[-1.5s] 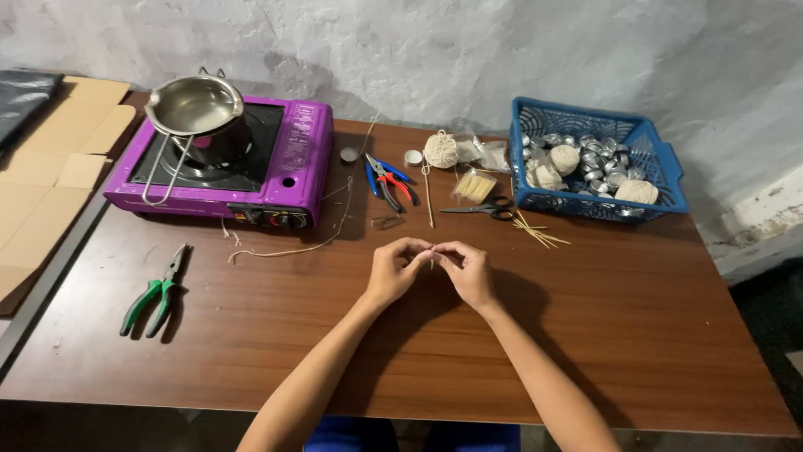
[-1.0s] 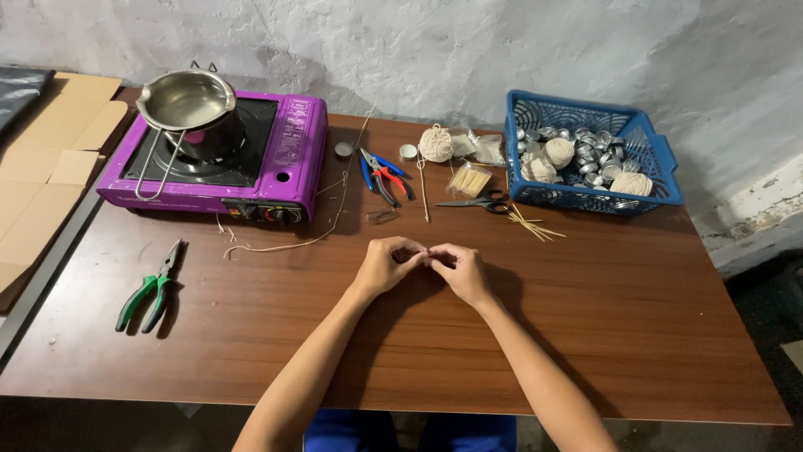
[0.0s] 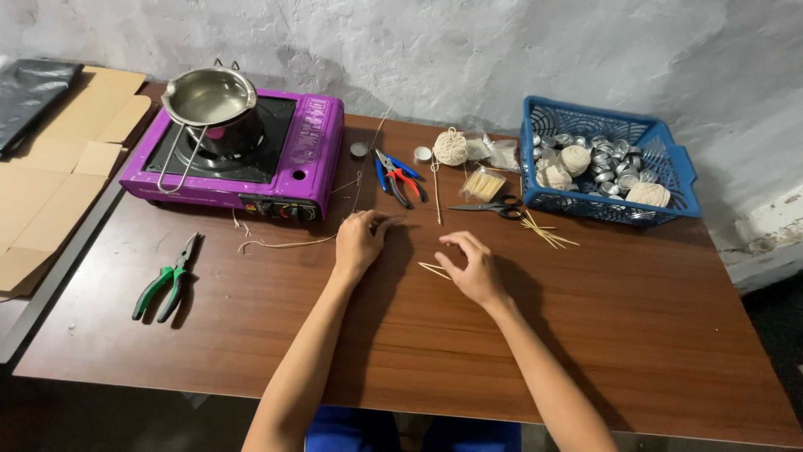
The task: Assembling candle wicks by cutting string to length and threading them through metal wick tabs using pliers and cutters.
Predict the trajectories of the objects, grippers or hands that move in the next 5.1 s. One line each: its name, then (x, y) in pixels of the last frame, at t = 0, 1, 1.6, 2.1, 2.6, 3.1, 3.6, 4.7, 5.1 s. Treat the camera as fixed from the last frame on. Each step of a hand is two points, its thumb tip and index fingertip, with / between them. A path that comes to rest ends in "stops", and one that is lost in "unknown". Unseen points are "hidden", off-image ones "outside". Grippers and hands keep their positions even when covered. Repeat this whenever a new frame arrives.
small coil of thin wire: (394, 223) (405, 232) (369, 208) (366, 206) (367, 208) (381, 211) (402, 223) (407, 225) (381, 235)
blue-handled wire cutters: (384, 167) (384, 167) (384, 167) (384, 167) (377, 163) (420, 235) (421, 250) (427, 241) (462, 267)
left hand: (388, 224)/(386, 220) (407, 224)/(403, 218) (363, 203)/(360, 197) (362, 201)/(358, 195) (363, 203)/(357, 196) (379, 209)/(375, 203) (403, 222)/(400, 216) (407, 220)/(405, 216) (395, 233)/(391, 230)
right hand: (437, 256)/(439, 241) (419, 222)/(418, 216) (394, 199)/(404, 183) (407, 221)/(417, 214) (372, 182)/(395, 164) (417, 237)/(417, 244) (416, 250)/(417, 266) (427, 248)/(427, 270) (464, 282)/(479, 269)

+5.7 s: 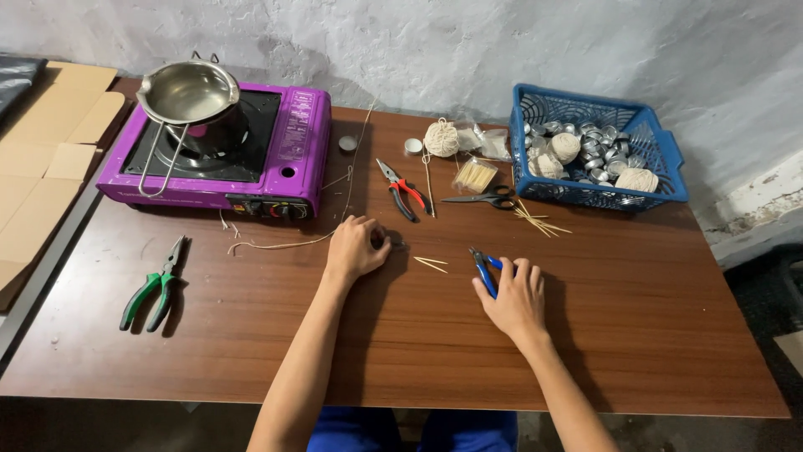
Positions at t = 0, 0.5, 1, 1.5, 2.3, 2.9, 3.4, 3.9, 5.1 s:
blue-handled wire cutters: (484, 267) (508, 268) stops
black-handled scissors: (484, 198) (472, 199) (482, 209) (491, 208) (491, 205) (468, 223) (472, 226) (520, 208) (516, 229)
length of white wick string: (429, 185) (429, 185) (429, 185) (434, 177) (392, 182) (407, 213) (404, 219) (390, 201) (375, 200)
left hand: (389, 242)/(378, 238) (360, 224)/(357, 214) (418, 219)/(427, 198) (428, 203)/(435, 188) (431, 184)/(426, 178) (441, 214)/(440, 211) (446, 217)/(446, 215) (398, 204)/(401, 206) (406, 259)/(399, 238)
right hand: (476, 283)/(504, 263) (486, 212)/(483, 198) (505, 218)/(492, 205) (503, 226)/(498, 215) (476, 242)/(477, 216) (440, 244)/(440, 244) (440, 252)/(442, 255) (514, 240)/(513, 224) (462, 208)/(470, 209)

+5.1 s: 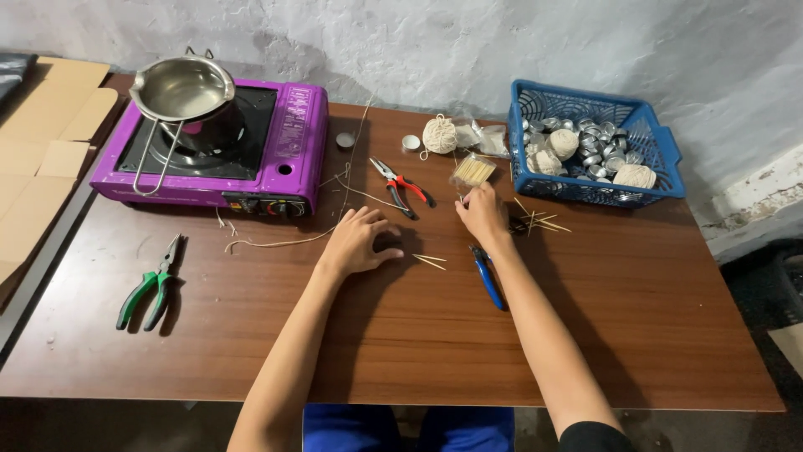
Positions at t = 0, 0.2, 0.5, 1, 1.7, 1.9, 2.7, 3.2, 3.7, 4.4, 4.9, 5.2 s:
pair of wooden toothpicks: (429, 260) (429, 260) (429, 260) (429, 260) (430, 269) (431, 272) (393, 321) (369, 346) (379, 314) (421, 278) (415, 274) (421, 259)
short white wick piece: (459, 201) (458, 199) (426, 277) (396, 340) stops
aluminium tealight cup: hidden hidden hidden hidden hidden hidden hidden hidden (462, 264) (439, 310) stops
left hand: (400, 257)/(393, 235) (393, 253)/(389, 238) (388, 250)/(382, 233) (409, 256)/(403, 244) (421, 269)/(415, 262) (422, 271)/(416, 264) (378, 320)/(377, 313) (354, 348)/(352, 340) (365, 313)/(362, 306) (404, 278)/(397, 266) (404, 277)/(400, 269) (420, 256)/(418, 250)
right hand: (457, 205)/(465, 205) (458, 204)/(463, 207) (436, 278)/(438, 279) (437, 239)/(430, 236) (438, 275)/(433, 265) (442, 271)/(436, 262) (535, 195)/(551, 186) (499, 197)/(508, 190) (461, 285)/(456, 243) (431, 288)/(432, 278) (428, 285)/(431, 273) (422, 269)/(426, 264)

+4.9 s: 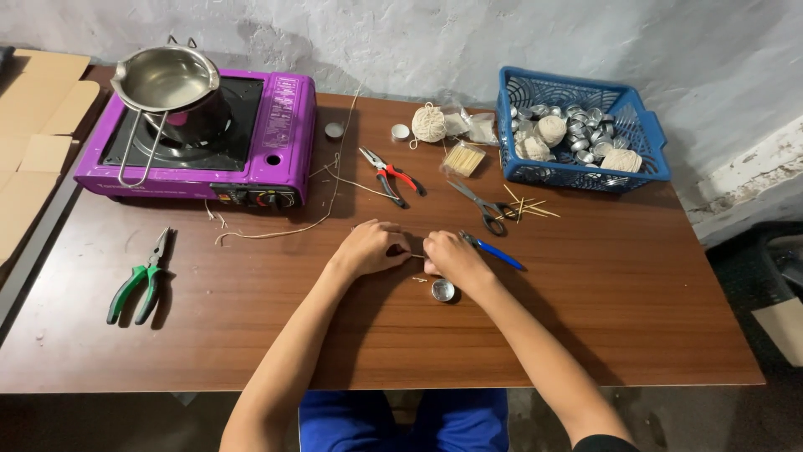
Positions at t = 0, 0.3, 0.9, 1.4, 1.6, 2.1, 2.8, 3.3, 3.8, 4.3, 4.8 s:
pair of wooden toothpicks: (418, 256) (424, 240) (399, 229) (394, 257) (396, 264) (397, 262) (400, 259) (405, 251) (412, 227) stops
left hand: (407, 259)/(402, 251) (423, 236)/(421, 231) (399, 213)/(399, 213) (401, 244)/(397, 229) (406, 255)/(397, 238) (420, 249)/(414, 239) (379, 205)/(376, 204) (391, 212)/(391, 211) (404, 215)/(406, 215) stops
right hand: (430, 268)/(433, 256) (425, 250)/(429, 245) (433, 257)/(428, 245) (434, 260)/(432, 242) (435, 258)/(434, 239) (435, 255)/(432, 241) (405, 260)/(398, 249) (419, 269)/(419, 257) (415, 239)/(413, 237) (411, 235)/(411, 233) (408, 241)/(409, 226)

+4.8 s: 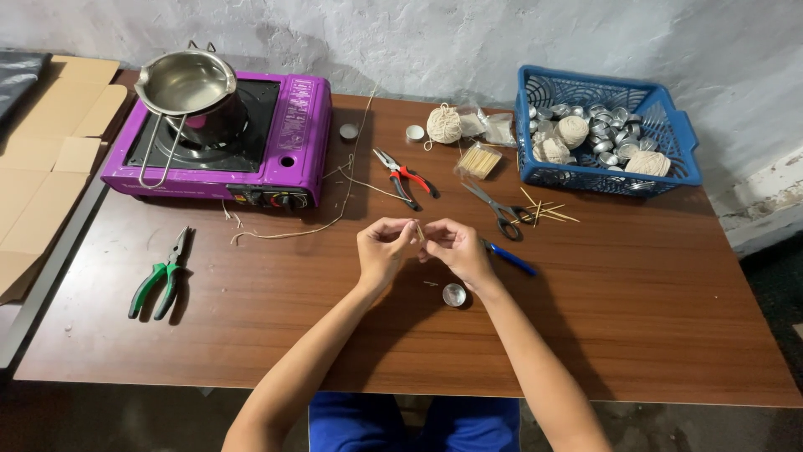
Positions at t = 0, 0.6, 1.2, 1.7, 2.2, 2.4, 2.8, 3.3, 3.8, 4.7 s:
pair of wooden toothpicks: (420, 234) (422, 230) (426, 224) (427, 226) (441, 211) (447, 208) (443, 218) (438, 219) stops
left hand: (419, 223)/(415, 219) (419, 221)/(417, 218) (419, 223)/(421, 224) (427, 229)/(425, 226) (403, 231)/(406, 223) (408, 232)/(410, 223) (415, 226)/(414, 217) (423, 219)/(427, 215) (430, 230)/(431, 224) (430, 224)/(433, 218)
right hand: (419, 246)/(420, 231) (427, 236)/(425, 230) (431, 230)/(430, 211) (434, 231)/(425, 224) (448, 220)/(442, 211) (453, 216)/(448, 209) (448, 222)/(442, 214) (442, 227)/(439, 214) stops

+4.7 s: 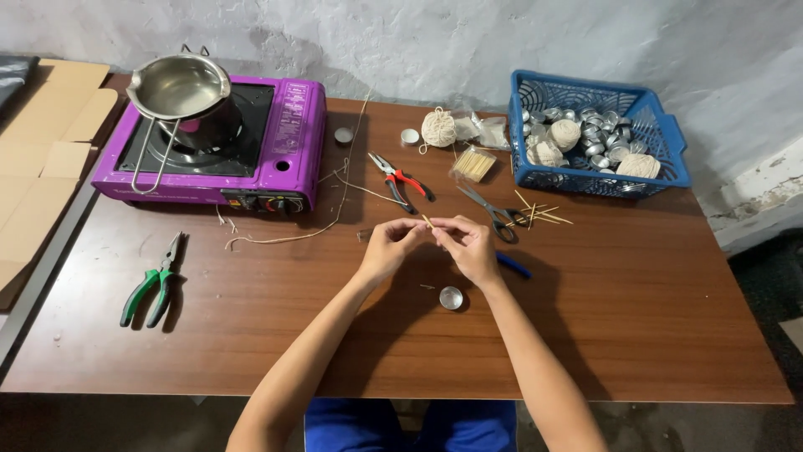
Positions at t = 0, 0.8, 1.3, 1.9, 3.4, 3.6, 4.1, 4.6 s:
left hand: (426, 227)/(430, 222) (425, 231)/(427, 223) (423, 231)/(422, 224) (418, 229)/(419, 224) (414, 230)/(413, 233) (414, 234)/(414, 237) stops

